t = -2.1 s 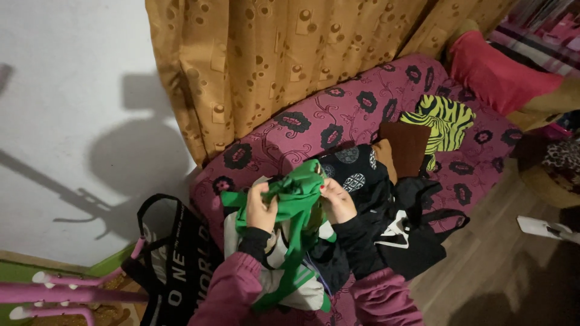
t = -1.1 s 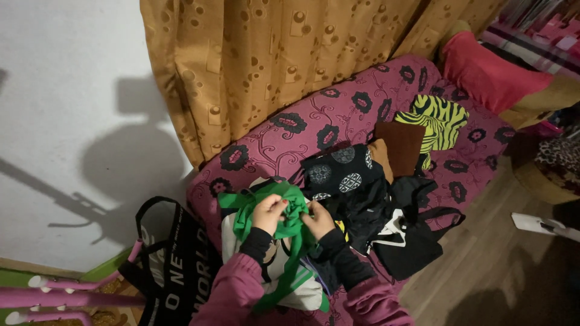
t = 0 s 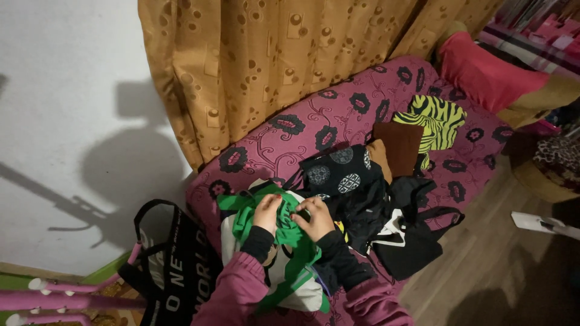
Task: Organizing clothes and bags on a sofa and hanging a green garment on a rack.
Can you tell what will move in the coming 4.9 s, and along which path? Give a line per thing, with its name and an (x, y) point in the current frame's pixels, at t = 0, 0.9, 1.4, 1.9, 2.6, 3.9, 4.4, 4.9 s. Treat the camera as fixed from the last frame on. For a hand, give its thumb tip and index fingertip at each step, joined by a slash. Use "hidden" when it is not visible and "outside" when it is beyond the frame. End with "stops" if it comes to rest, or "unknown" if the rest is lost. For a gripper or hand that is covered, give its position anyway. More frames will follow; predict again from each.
left hand: (278, 196)/(280, 199) (275, 198)/(277, 201) (275, 201)/(269, 201) (288, 210)/(283, 210) (280, 199)/(282, 203) (271, 202)/(273, 206) (283, 203)/(279, 198) (290, 212)/(286, 207)
right hand: (293, 218)/(299, 209) (301, 216)/(304, 215) (307, 207)/(303, 204) (309, 202)/(309, 204) (302, 212)/(300, 201) (302, 210)/(303, 213) (309, 198)/(309, 201) (309, 197)/(307, 200)

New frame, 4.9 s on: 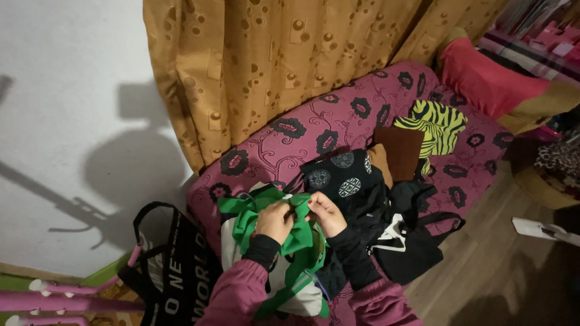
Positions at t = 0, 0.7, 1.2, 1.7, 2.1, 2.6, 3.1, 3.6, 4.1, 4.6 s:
left hand: (292, 215)/(287, 210) (291, 217)/(289, 215) (284, 207)/(283, 207) (289, 208)/(288, 209) (302, 221)/(287, 212) (300, 222)/(293, 214) (289, 205)/(288, 208) (269, 200)/(272, 201) (287, 210)/(282, 196) (281, 200)/(282, 204)
right hand: (311, 201)/(309, 204) (312, 202)/(311, 205) (313, 206)/(314, 204) (300, 220)/(302, 211) (314, 203)/(314, 203) (317, 203)/(315, 205) (303, 213)/(304, 203) (313, 206)/(315, 203) (313, 208)/(313, 203) (312, 217)/(308, 209)

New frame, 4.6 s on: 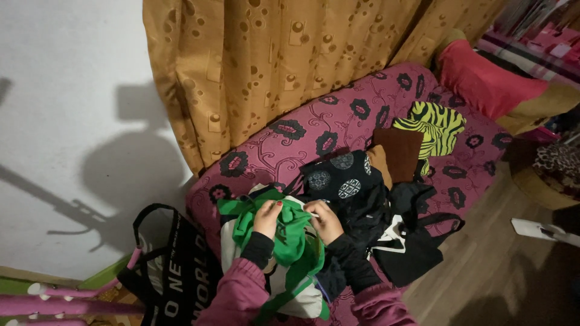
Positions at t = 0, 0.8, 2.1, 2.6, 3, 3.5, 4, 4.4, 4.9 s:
green garment with black trim and white prints: (290, 232) (287, 234) (293, 229) (292, 230) (292, 233) (297, 232) (289, 230) (294, 231) (282, 219)
left hand: (280, 201)/(281, 205) (280, 203)/(281, 205) (284, 209)/(284, 214) (283, 203)/(284, 211) (287, 205)/(286, 216) (295, 217)/(294, 218) (277, 205)/(279, 208) (289, 212)/(284, 209) (270, 217)/(267, 206)
right hand: (311, 218)/(307, 210) (302, 220)/(302, 213) (312, 206)/(311, 207) (309, 209)/(310, 200) (304, 213)/(307, 208) (315, 200)/(316, 199) (302, 218)/(305, 213) (308, 205)/(304, 204) (312, 197)/(310, 193)

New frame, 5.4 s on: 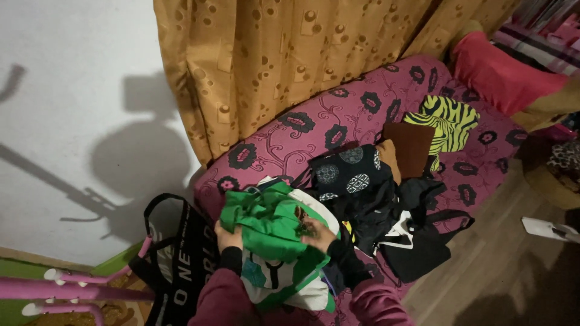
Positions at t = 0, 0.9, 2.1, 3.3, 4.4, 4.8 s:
green garment with black trim and white prints: (270, 231) (267, 236) (292, 223) (275, 230) (269, 237) (267, 229)
left hand: (237, 223)/(220, 216) (274, 230)/(271, 225) (289, 219)/(298, 215) (263, 241)/(269, 227) (263, 226)/(253, 217) (252, 194)/(268, 191)
right hand: (302, 237)/(304, 218) (282, 268)/(274, 256) (313, 195)/(308, 181) (322, 232)/(318, 219) (290, 215)/(291, 205) (276, 210)/(270, 198)

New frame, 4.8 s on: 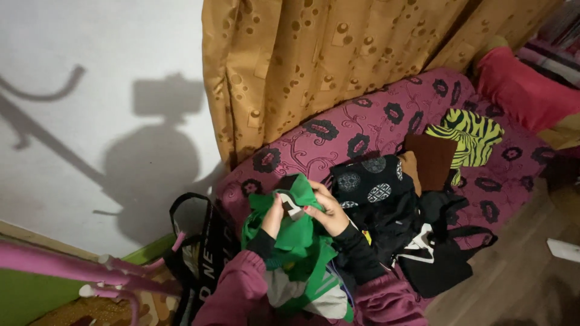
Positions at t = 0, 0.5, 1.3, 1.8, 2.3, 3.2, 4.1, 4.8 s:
green garment with black trim and white prints: (293, 228) (300, 227) (322, 231) (304, 230) (224, 273) outside outside (36, 164)
left hand: (278, 194)/(292, 192) (291, 193)/(290, 188) (326, 233)/(311, 213) (271, 242)/(268, 230) (190, 261)/(190, 246) outside outside (4, 89)/(31, 75)
right hand: (306, 209)/(300, 197) (321, 195)/(315, 191) (334, 188)/(327, 179) (313, 179)/(303, 170) (225, 171)/(212, 157) outside outside outside

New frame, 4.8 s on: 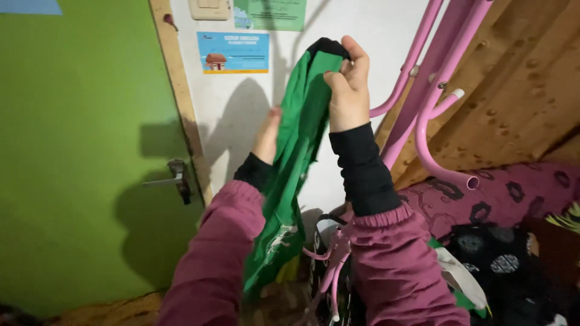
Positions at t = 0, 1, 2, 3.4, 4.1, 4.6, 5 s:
green garment with black trim and white prints: (290, 168) (307, 155) (302, 172) (298, 183) (298, 183) (295, 180) (293, 176)
left hand: (272, 111)/(282, 105) (293, 67)/(296, 70) (293, 140)/(296, 131) (307, 96)/(304, 97) (319, 120)/(314, 115) (312, 119)/(328, 92) (314, 71)/(310, 73)
right hand: (330, 76)/(345, 39) (329, 116)/(353, 75) (324, 152)/(330, 141) (325, 132)/(325, 127) (314, 154)/(329, 132) (320, 132)/(344, 106) (328, 105)/(343, 93)

